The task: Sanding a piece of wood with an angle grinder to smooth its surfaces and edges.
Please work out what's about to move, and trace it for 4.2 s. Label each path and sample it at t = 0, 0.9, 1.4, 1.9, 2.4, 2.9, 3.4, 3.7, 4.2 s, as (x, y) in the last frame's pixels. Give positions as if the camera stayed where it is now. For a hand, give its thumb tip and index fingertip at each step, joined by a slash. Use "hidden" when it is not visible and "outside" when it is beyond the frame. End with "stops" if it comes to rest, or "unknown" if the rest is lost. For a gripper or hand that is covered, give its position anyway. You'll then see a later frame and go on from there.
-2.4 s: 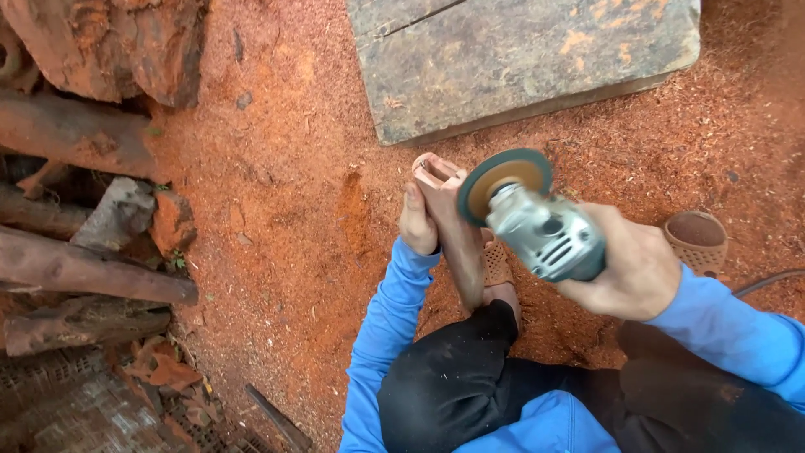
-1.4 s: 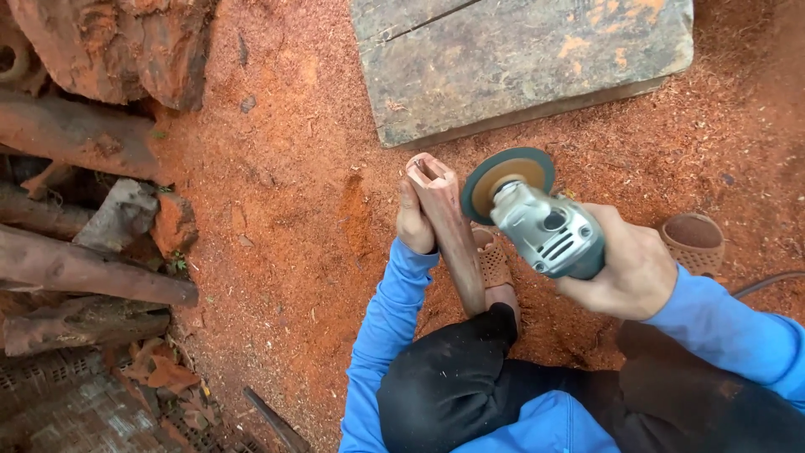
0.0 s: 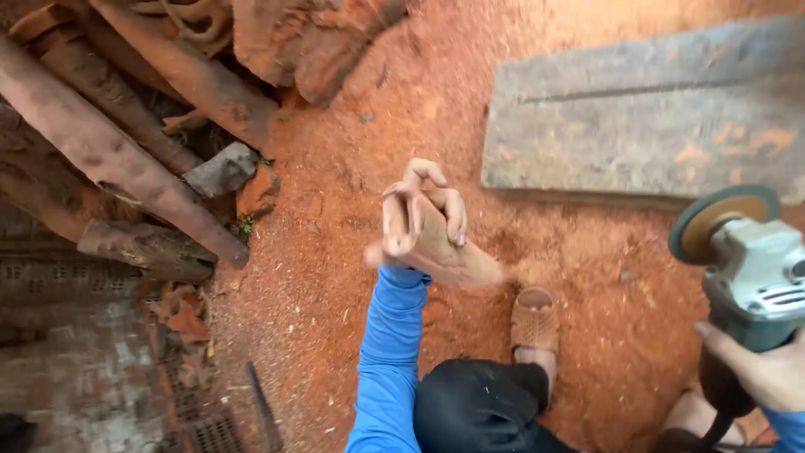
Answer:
long tapered hollow wooden sheath: (434, 245) (423, 338) (391, 333) (318, 317) (523, 178) (682, 141) (670, 156) (647, 153) (635, 145)
teal and silver angle grinder: hidden (796, 319) outside outside outside outside outside outside (663, 257)
left hand: (395, 181)/(445, 189) (454, 363)/(410, 305) (418, 362)/(382, 317) (288, 360)/(256, 293) (445, 235)/(423, 195) (574, 226)/(561, 199) (545, 230)/(560, 218) (543, 229)/(559, 213) (546, 223)/(556, 219)

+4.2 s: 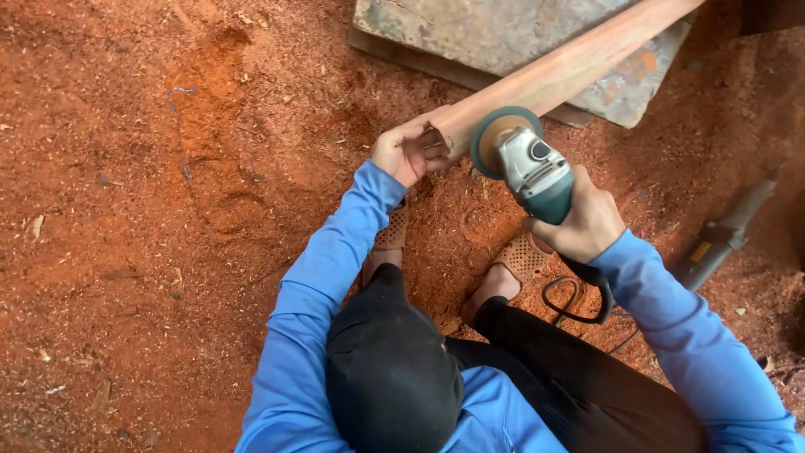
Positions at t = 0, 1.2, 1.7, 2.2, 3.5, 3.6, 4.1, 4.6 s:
teal and silver angle grinder: (543, 189) (527, 179) (524, 182) (526, 175) (527, 167) (526, 164) (544, 149) (580, 139)
left hand: (427, 122)/(437, 119) (445, 137)/(448, 130) (450, 135)/(451, 125) (452, 138)/(454, 126) (453, 144)/(457, 138) stops
right hand: (527, 226)/(559, 182) (515, 215)/(542, 169) (512, 222)/(541, 178) (515, 212)/(542, 166) (516, 205)/(545, 157) (517, 203)/(543, 155) (521, 193)/(558, 145) (547, 182)/(590, 137)

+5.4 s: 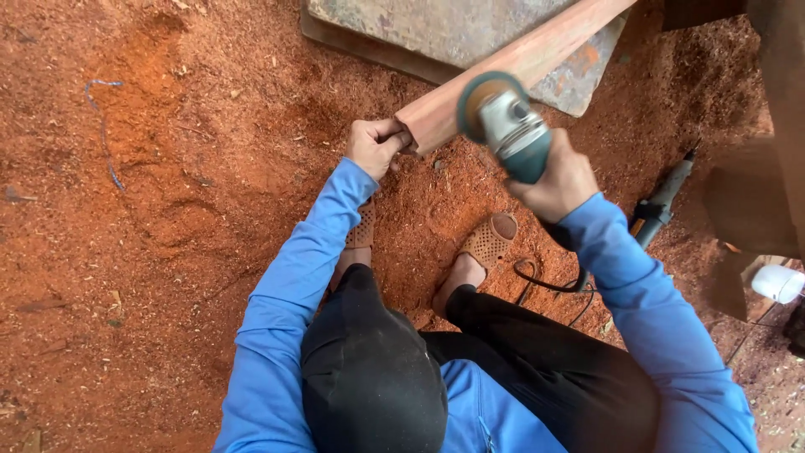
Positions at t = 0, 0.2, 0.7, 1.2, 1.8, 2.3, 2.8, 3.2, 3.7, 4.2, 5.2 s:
long tapered hollow wooden sheath: (526, 60) (531, 58) (517, 61) (523, 63) (515, 69) (498, 78) (505, 76) (499, 76) (509, 69) (507, 70) (515, 72)
teal and silver angle grinder: (521, 148) (520, 145) (553, 125) (504, 152) (514, 156) (579, 124) (497, 166) (600, 111) (516, 145) (610, 94) (605, 91)
left hand: (406, 136)/(411, 131) (407, 136)/(411, 132) (406, 135)/(410, 132) (405, 134)/(409, 128) (402, 131)/(406, 127) (399, 132)/(408, 127) (399, 130)/(400, 102) (397, 130)/(399, 102) (418, 149)/(393, 86) (417, 150)/(398, 92) (416, 153)/(402, 93)
right hand: (503, 187)/(533, 147) (501, 187)/(533, 144) (527, 165)/(564, 123) (497, 193)/(524, 154) (502, 196)/(530, 157) (559, 164)/(591, 122) (506, 203)/(521, 160) (577, 145)/(614, 110) (510, 183)/(541, 145) (572, 137)/(616, 108) (577, 135)/(616, 93)

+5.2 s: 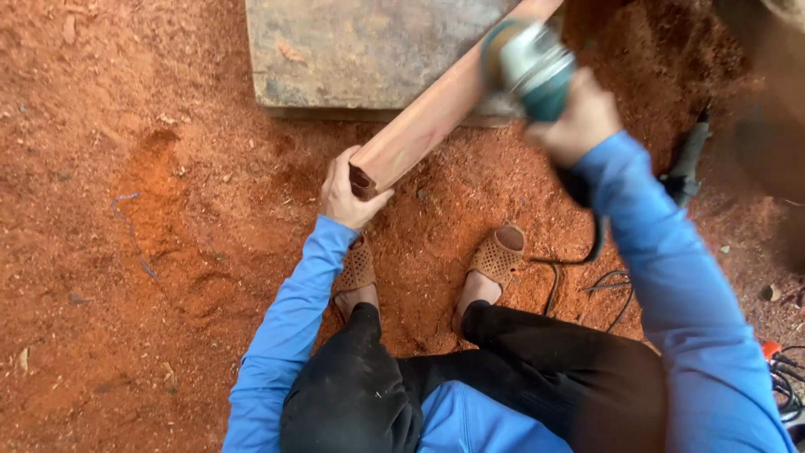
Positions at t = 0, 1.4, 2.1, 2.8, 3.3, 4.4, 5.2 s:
long tapered hollow wooden sheath: (455, 94) (452, 84) (450, 78) (451, 92) (449, 95) (453, 93) (439, 102)
teal and silver angle grinder: (545, 86) (453, 164) (456, 158) (464, 174) (447, 201) (490, 156) (548, 99)
left hand: (388, 194)/(357, 148) (377, 193)/(352, 160) (371, 193)/(340, 151) (377, 192)/(354, 156) (384, 192)/(358, 163) (378, 200)/(355, 166) (378, 195)/(351, 159)
right hand: (531, 135)/(558, 83) (453, 205)/(466, 154) (465, 198)/(484, 151) (466, 215)/(483, 169) (453, 238)/(463, 191) (486, 201)/(507, 155) (528, 139)/(557, 100)

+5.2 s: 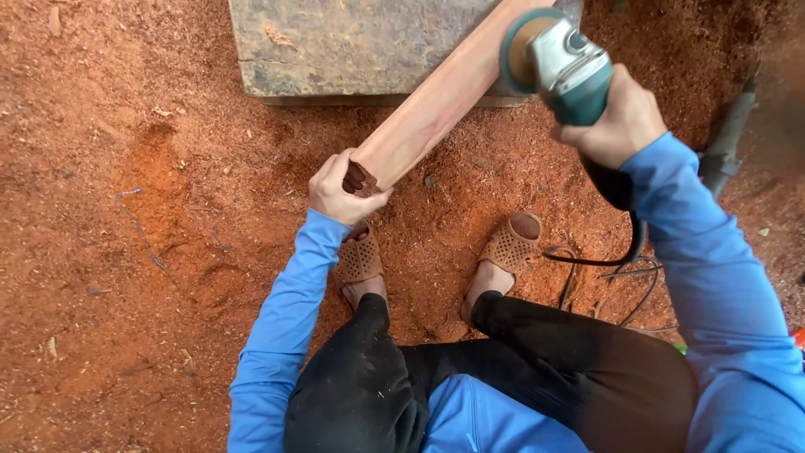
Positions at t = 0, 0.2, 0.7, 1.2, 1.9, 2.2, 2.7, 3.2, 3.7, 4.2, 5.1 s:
long tapered hollow wooden sheath: (453, 88) (452, 85) (448, 82) (453, 91) (450, 89) (442, 85) (443, 88) (454, 88) (454, 81) (461, 78) (468, 62)
teal and silver angle grinder: (576, 86) (558, 96) (512, 138) (565, 95) (567, 77) (512, 130) (556, 87) (558, 95) (524, 129) (589, 68) (542, 101)
left hand: (386, 187)/(358, 149) (385, 186)/(356, 149) (386, 176)/(354, 148) (382, 187)/(359, 148) (382, 182)/(359, 145) (385, 173)/(355, 150) (379, 179)/(338, 135) (374, 185)/(355, 140) (380, 179)/(356, 129) stops
right hand: (550, 131)/(587, 86) (545, 153)/(573, 99) (514, 179)/(531, 136) (560, 140)/(584, 87) (562, 125)/(583, 69) (526, 170)/(539, 124) (528, 142)/(567, 90) (543, 147)/(568, 95) (520, 173)/(540, 126) (557, 120)/(593, 75) (533, 155)/(558, 108)

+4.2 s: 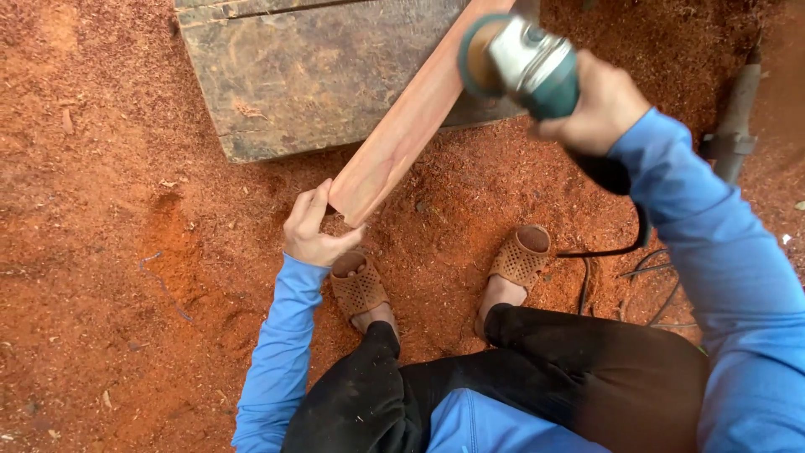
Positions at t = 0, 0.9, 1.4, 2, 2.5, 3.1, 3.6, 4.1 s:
long tapered hollow wooden sheath: (421, 111) (425, 94) (430, 81) (426, 79) (425, 75) (423, 81) (432, 80) (423, 83)
teal and silver angle grinder: (545, 78) (499, 123) (532, 81) (526, 85) (462, 155) (427, 206) (446, 173) (523, 87)
left hand: (364, 220)/(329, 179) (358, 220)/(328, 177) (354, 219)/(331, 179) (354, 210)/(331, 179) (349, 202)/(332, 177) (344, 202)/(329, 181) (340, 205)/(328, 184) (335, 206)/(324, 182)
right hand: (521, 136)/(552, 82) (498, 177)/(519, 124) (513, 141)/(539, 92) (507, 145)/(535, 98) (471, 208)/(484, 154) (436, 254)/(444, 193) (448, 221)/(462, 168) (489, 150)/(520, 92)

